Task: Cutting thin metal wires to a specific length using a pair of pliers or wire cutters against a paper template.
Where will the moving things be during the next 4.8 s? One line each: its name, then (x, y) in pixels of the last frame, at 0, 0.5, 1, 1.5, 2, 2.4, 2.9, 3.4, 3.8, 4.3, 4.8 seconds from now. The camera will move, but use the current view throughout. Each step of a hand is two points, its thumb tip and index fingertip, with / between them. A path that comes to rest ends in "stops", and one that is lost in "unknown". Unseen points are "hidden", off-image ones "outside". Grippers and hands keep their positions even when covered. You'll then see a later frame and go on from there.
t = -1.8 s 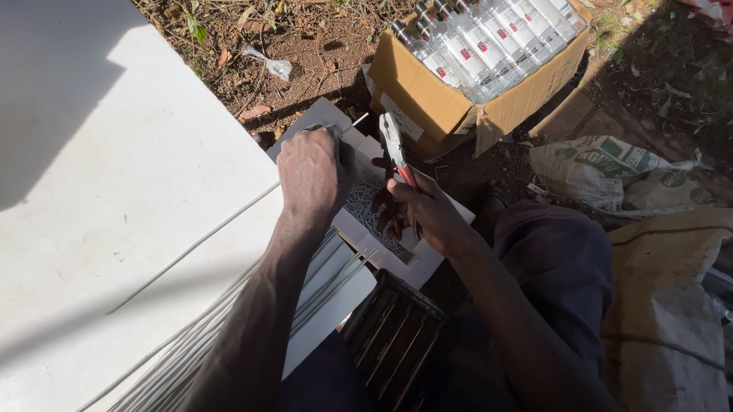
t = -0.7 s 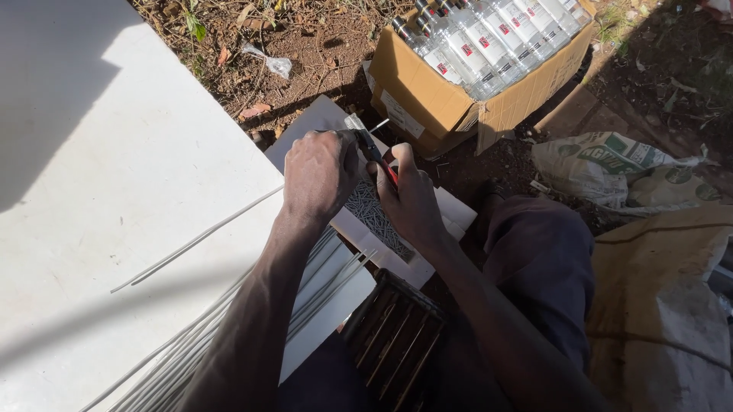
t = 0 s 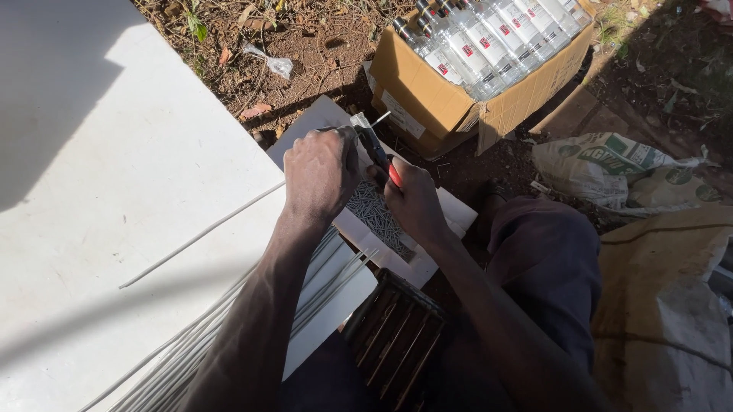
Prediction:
red-handled pliers: (385, 162) (390, 167) (390, 168) (395, 178) (386, 166) (382, 161) (384, 162) (397, 166) (391, 165) (397, 174) (387, 185)
thin metal wire: (254, 201) (250, 208) (257, 205) (253, 204) (272, 191) stops
right hand: (393, 180)/(392, 174) (377, 170)/(381, 211) (389, 178)/(395, 167) (391, 175)/(404, 178) (385, 174)/(388, 186) (386, 180)/(388, 156) (390, 177)/(398, 194) (383, 170)/(392, 200) (402, 178)/(404, 169) (392, 181)/(398, 206) (382, 184)/(365, 188)

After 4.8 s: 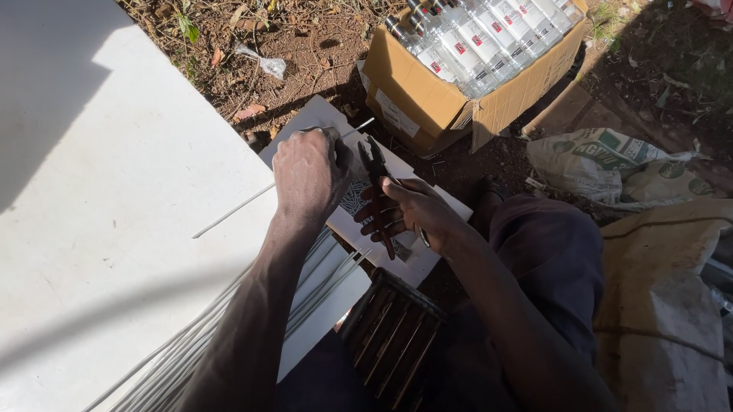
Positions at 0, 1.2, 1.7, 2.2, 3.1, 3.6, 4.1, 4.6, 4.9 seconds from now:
red-handled pliers: (383, 183) (374, 166) (375, 165) (383, 163) (387, 166) (393, 178) (390, 172) (378, 165) (374, 165)
left hand: (337, 156)/(334, 160) (348, 163)/(348, 167) (344, 168)/(345, 166) (335, 161)/(336, 161) (332, 157)/(337, 157) (341, 146)/(338, 155) (347, 158)/(335, 153) (342, 160)/(340, 162) (345, 158)/(345, 162)
right hand: (378, 182)/(361, 187) (373, 177)/(372, 172) (386, 193)/(389, 191) (386, 177)/(395, 194) (389, 177)/(397, 168) (390, 179)/(376, 184) (389, 180)/(399, 202) (381, 178)/(381, 168) (376, 183)/(377, 162)

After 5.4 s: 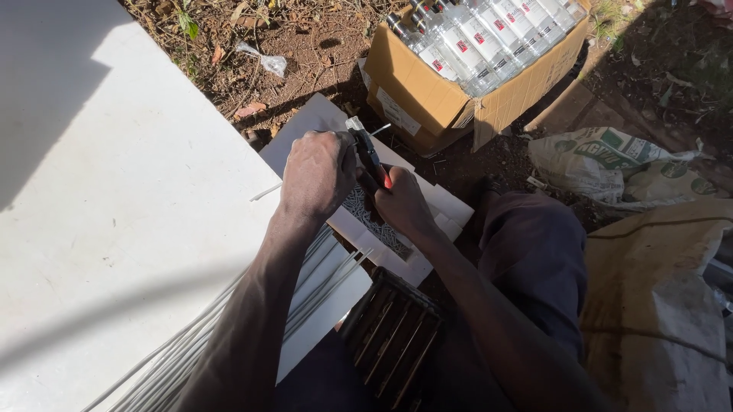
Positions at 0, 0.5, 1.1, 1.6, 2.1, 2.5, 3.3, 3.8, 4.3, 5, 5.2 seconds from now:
red-handled pliers: (377, 166) (375, 165) (375, 172) (384, 170) (392, 176) (391, 162) (379, 161) (378, 159) (376, 161) (375, 169) (384, 164)
thin metal wire: (277, 187) (277, 186) (276, 190) (273, 190) (272, 185) (347, 120) (370, 122) (372, 124) (373, 126) (347, 129) (357, 129)
left hand: (350, 165)/(347, 164) (346, 164)/(348, 163) (341, 155)/(346, 147) (341, 152)/(337, 150) (340, 143)/(335, 151) (332, 151)/(332, 148) (332, 157)/(341, 158) (345, 157)/(348, 161) (346, 161)/(351, 159) (337, 149)/(348, 149) (338, 159)/(347, 157)
right hand: (383, 193)/(390, 195) (388, 191)/(391, 190) (371, 167)/(365, 198) (391, 186)/(396, 191) (388, 176)/(381, 178) (381, 178)/(390, 196) (384, 177)/(399, 194) (382, 171)/(383, 160) (386, 184)/(392, 189) (372, 170)/(364, 202) (391, 176)/(396, 182)

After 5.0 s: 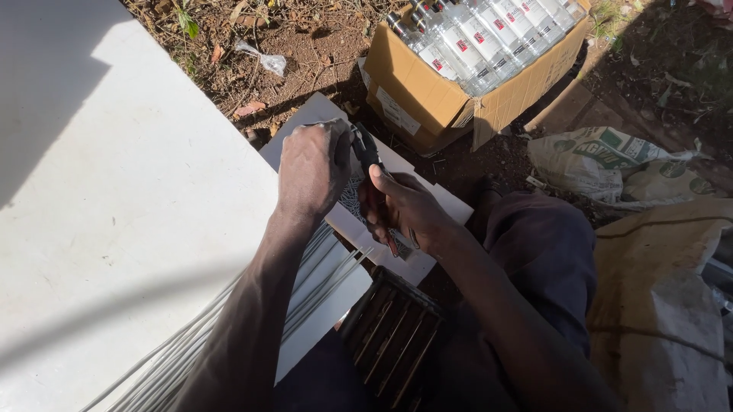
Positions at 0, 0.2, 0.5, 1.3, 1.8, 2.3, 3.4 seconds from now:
red-handled pliers: (374, 169) (384, 164) (384, 174) (393, 159) (390, 155) (394, 149) (381, 156)
thin metal wire: (347, 129) (357, 129) (343, 126) (351, 111) (362, 126) (365, 126) (376, 126)
left hand: (336, 149)/(348, 149) (338, 159)/(346, 157) (338, 142)/(343, 146) (334, 135)/(348, 119) (351, 147)/(354, 134) (352, 144)/(358, 139) (353, 156)/(358, 154)
right hand: (371, 170)/(363, 202) (391, 176)/(395, 182) (392, 188)/(398, 205) (380, 164)/(396, 192) (382, 163)/(397, 179) (386, 156)/(401, 175) (380, 175)/(394, 182)

